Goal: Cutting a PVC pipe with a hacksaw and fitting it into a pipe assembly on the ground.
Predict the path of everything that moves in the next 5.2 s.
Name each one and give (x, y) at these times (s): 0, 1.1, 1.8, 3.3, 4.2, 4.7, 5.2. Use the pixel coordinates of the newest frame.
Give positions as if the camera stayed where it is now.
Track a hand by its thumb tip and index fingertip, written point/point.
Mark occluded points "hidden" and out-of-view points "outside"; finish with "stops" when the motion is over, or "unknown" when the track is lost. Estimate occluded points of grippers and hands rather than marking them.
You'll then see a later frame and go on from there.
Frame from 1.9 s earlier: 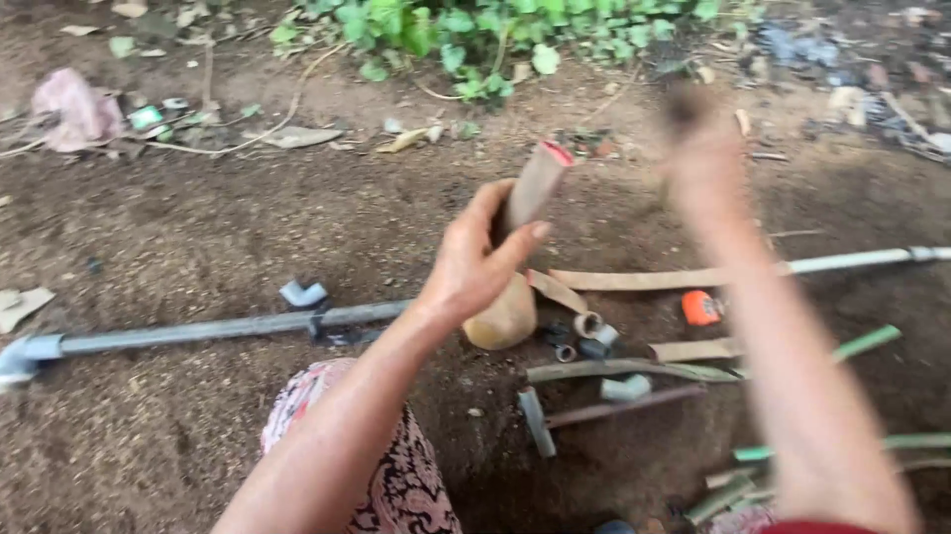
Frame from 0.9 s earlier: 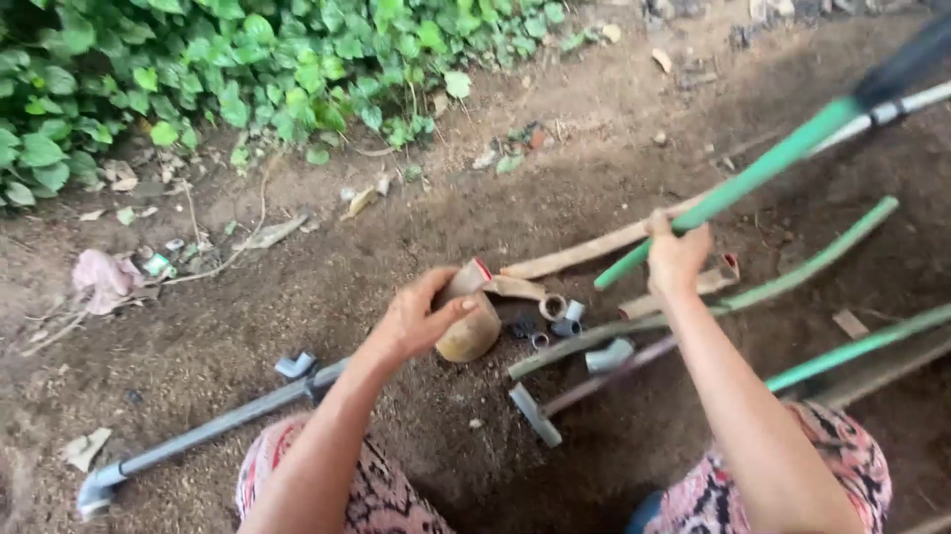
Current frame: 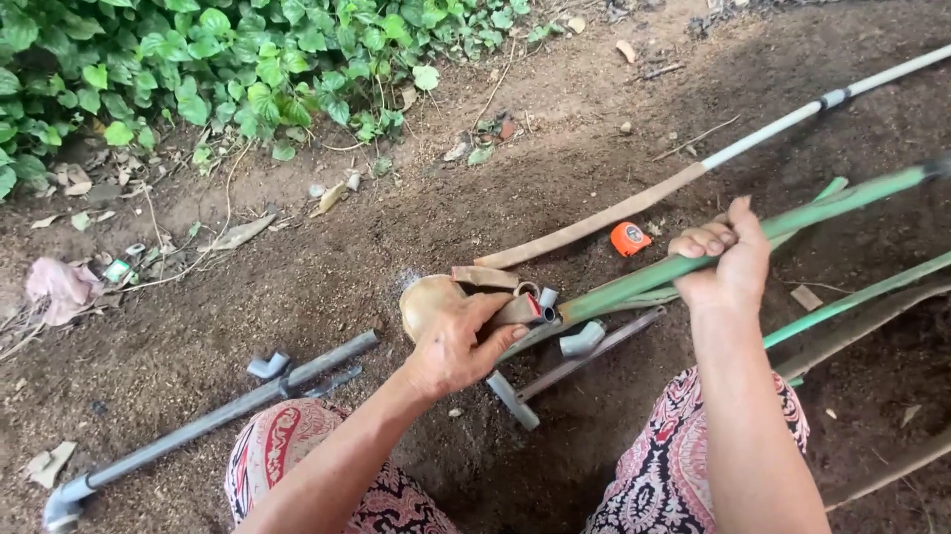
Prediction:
short tan hose sleeve: (502, 314) (507, 322) (500, 327) (366, 311) (402, 311) (469, 321) (520, 313)
green pipe with gray end: (773, 227) (774, 219) (783, 218) (674, 234) (449, 155) (262, 197) (229, 253)
left hand: (519, 336)/(510, 303) (529, 337)/(522, 317) (528, 338)/(524, 304) (475, 296)/(469, 280) (457, 262)/(451, 254) (343, 221)/(374, 240) (418, 270)/(437, 303)
right hand: (742, 198)/(740, 231) (744, 191)/(735, 216) (752, 185)/(744, 217) (593, 225)/(582, 240) (598, 264)/(592, 236) (473, 367)/(484, 318) (525, 326)/(541, 315)

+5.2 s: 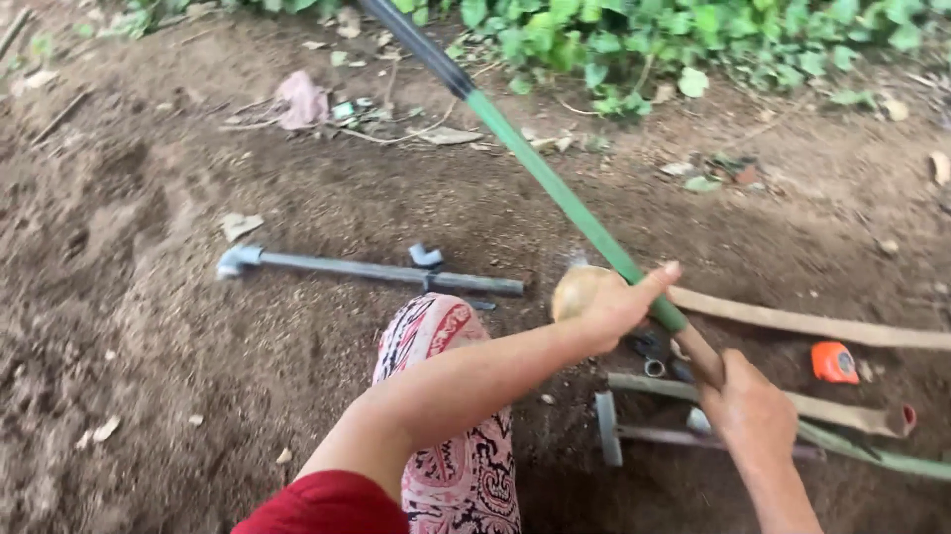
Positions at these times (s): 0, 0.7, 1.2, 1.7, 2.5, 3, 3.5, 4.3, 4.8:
short tan hose sleeve: (707, 365) (688, 345) (667, 338) (649, 359) (676, 330) (701, 311) (700, 309) (722, 325) (703, 330)
green pipe with gray end: (523, 151) (477, 189) (446, 201) (441, 220) (433, 234) (431, 263) (428, 274) (441, 275) (461, 269)
small flattened tan hose offcut: (662, 305) (662, 305) (662, 305) (662, 305) (662, 305) (675, 332) (653, 309) (631, 372) (631, 372)
left hand: (673, 266)/(660, 305) (672, 348)/(681, 310) (635, 355)/(642, 340) (615, 358)/(632, 341) (625, 327)/(629, 320) (632, 326)/(647, 297) (627, 330)/(643, 305) (649, 339)/(648, 323) (645, 333)/(668, 313)
right hand: (705, 380)/(730, 381) (695, 362)/(711, 343) (673, 377)/(701, 363) (681, 381)/(685, 365) (745, 350)/(766, 333) (644, 358)/(670, 325) (643, 347)/(665, 337) (679, 386)/(686, 369) (702, 342)/(705, 345)

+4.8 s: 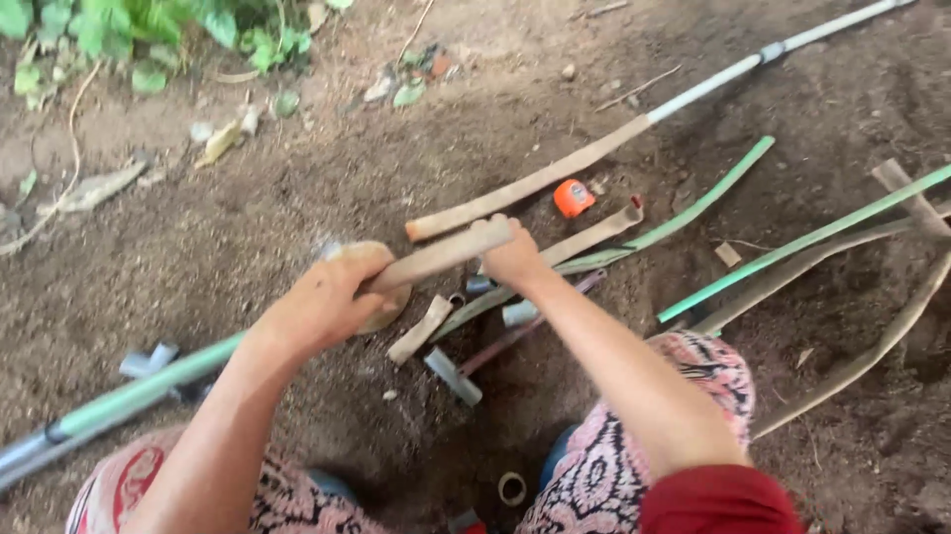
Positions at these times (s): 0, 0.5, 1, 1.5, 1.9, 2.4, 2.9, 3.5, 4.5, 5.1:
short tan hose sleeve: (434, 258) (417, 255) (400, 260) (410, 266) (410, 257) (412, 265) (414, 265) (417, 265) (414, 255) (442, 276)
green pipe with gray end: (111, 406) (154, 395) (117, 421) (44, 488) (71, 491) (55, 503) (57, 505) (59, 507) (120, 429) (110, 368)
long tan hose joined to white pipe: (643, 123) (653, 117) (672, 118) (697, 103) (717, 96) (714, 102) (718, 99) (716, 100) (703, 105) (595, 176)
left hand: (387, 300)/(399, 263) (394, 304)/(393, 259) (373, 312)/(366, 274) (397, 303)/(391, 270) (395, 305)/(383, 274) (396, 311)/(391, 276) unknown
right hand: (472, 245)/(478, 244) (427, 241)/(429, 227) (489, 223)/(472, 216) (523, 223)/(502, 184) (519, 214)/(500, 183) (519, 213)/(499, 195) (496, 229)/(486, 199) (501, 220)/(485, 205) (493, 229)/(476, 201) (498, 254)/(477, 233)

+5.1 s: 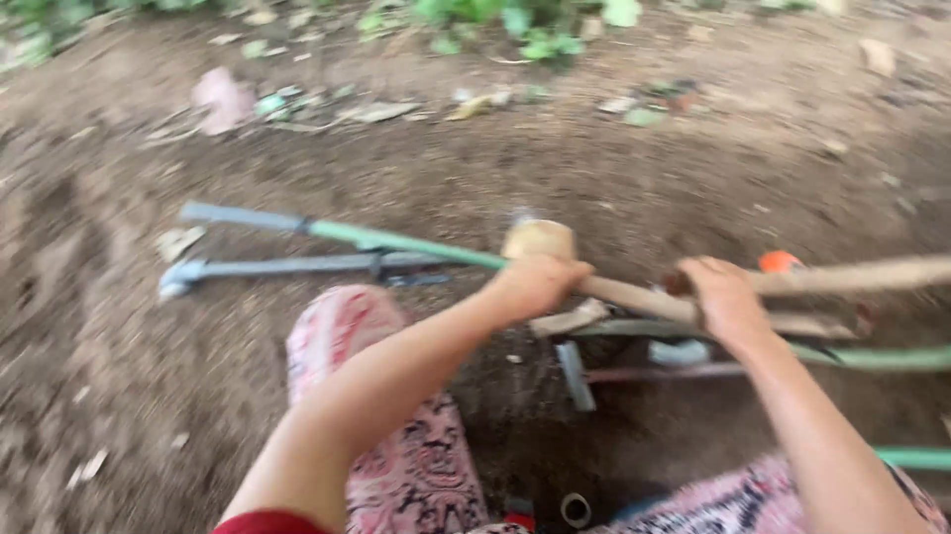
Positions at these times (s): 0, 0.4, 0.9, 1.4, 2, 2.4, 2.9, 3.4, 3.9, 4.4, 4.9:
short tan hose sleeve: (624, 295) (620, 317) (611, 311) (623, 320) (581, 304) (587, 296) (605, 298) (629, 285) (631, 295) stops
green pipe with gray end: (357, 236) (356, 200) (358, 211) (374, 226) (359, 257) (367, 255) (383, 259) (403, 253) (409, 257) stops
long tan hose joined to white pipe: (862, 276) (771, 289) (771, 289) (771, 289) outside outside outside outside outside outside outside
left hand: (570, 279)/(578, 271) (575, 288)/(573, 293) (571, 296)/(576, 292) (561, 319)/(578, 274) (555, 317)/(569, 293) (560, 307)/(572, 284) (598, 318)/(601, 287) (621, 311)/(634, 272) (625, 316)/(643, 279) (631, 320)/(648, 282) (639, 320)/(652, 285)
right hand: (682, 304)/(672, 274) (666, 293)/(669, 269) (614, 336)/(626, 312) (630, 340)/(641, 313) (671, 323)/(667, 290) (667, 311)/(672, 290) (680, 300)/(676, 289) (736, 311)/(738, 270) (703, 321)/(709, 296) (700, 318)/(703, 282) (688, 322)/(694, 287)

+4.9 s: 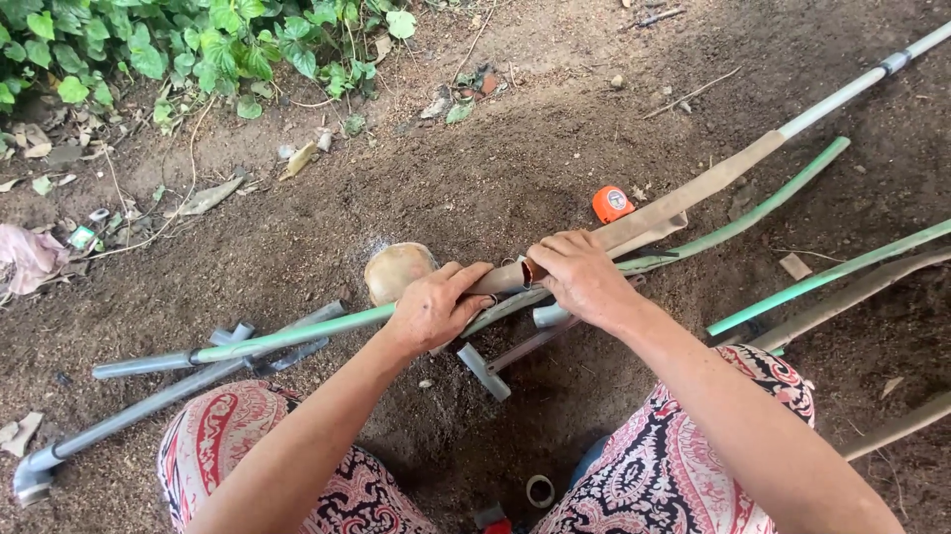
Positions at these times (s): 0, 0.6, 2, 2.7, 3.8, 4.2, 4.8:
green pipe with gray end: (244, 347) (232, 375) (241, 367) (245, 360) (253, 353) (256, 352) (242, 350)
long tan hose joined to white pipe: (770, 142) (772, 143) (760, 147) (764, 146) (769, 148) (779, 147) (748, 154)
left hand: (488, 302)/(487, 266) (487, 306)/(486, 271) (502, 306)/(501, 269) (508, 304)/(507, 270) (510, 297)/(510, 263) (511, 296)/(510, 265) (500, 283)/(497, 250)
right hand: (538, 282)/(528, 250) (537, 284)/(520, 254) (539, 285)/(519, 259) (540, 289)/(519, 264) (547, 285)/(535, 271) (543, 285)/(536, 268) (530, 272)/(521, 258)

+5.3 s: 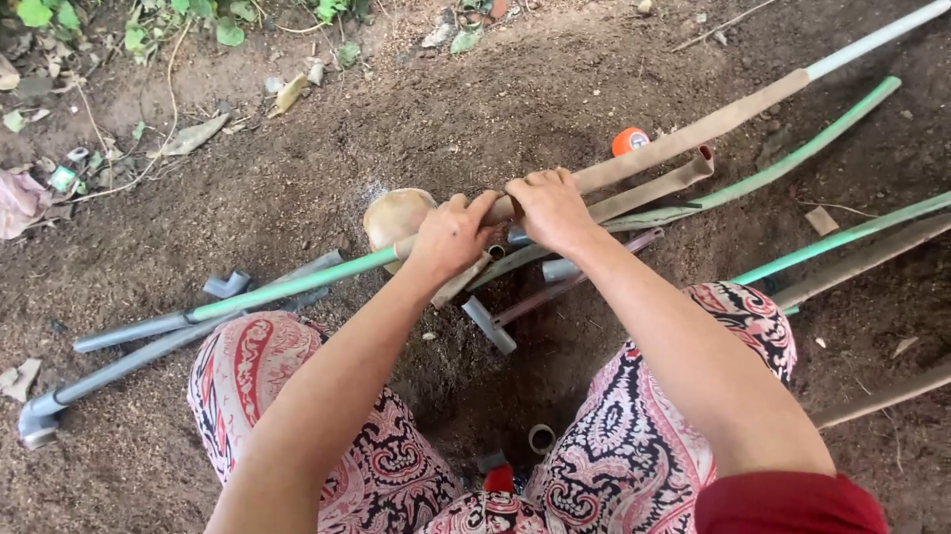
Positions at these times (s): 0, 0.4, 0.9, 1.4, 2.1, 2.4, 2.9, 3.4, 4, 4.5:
short tan hose sleeve: (458, 227) (457, 228) (463, 270) (466, 296) (443, 299) (267, 334) outside (288, 474) (306, 459) (306, 459)
green pipe with gray end: (238, 303) (236, 307) (223, 315) (229, 306) (141, 345) outside outside outside outside outside
long tan hose joined to white pipe: (785, 86) (778, 96) (746, 112) (592, 183) stops
thin metal saw blade: hidden hidden hidden (520, 305) (629, 206) (667, 171) (670, 196) (643, 226) (661, 165) (647, 179)
left hand: (493, 233)/(493, 193) (480, 235)/(485, 197) (478, 282)/(479, 252) (497, 309)/(492, 285) (483, 294)/(490, 259) (388, 285)/(425, 251) (159, 374)/(201, 343) (338, 418)/(343, 407) (281, 323)/(266, 336) (234, 343)/(235, 343)
right hand: (523, 216)/(517, 202) (531, 217)/(514, 188) (540, 219)/(534, 202) (534, 312)/(530, 287) (641, 206)/(633, 217) (672, 139)/(660, 174) (661, 154)/(651, 192) (654, 208)/(641, 217) (694, 215)/(675, 207) (686, 220)/(666, 203)

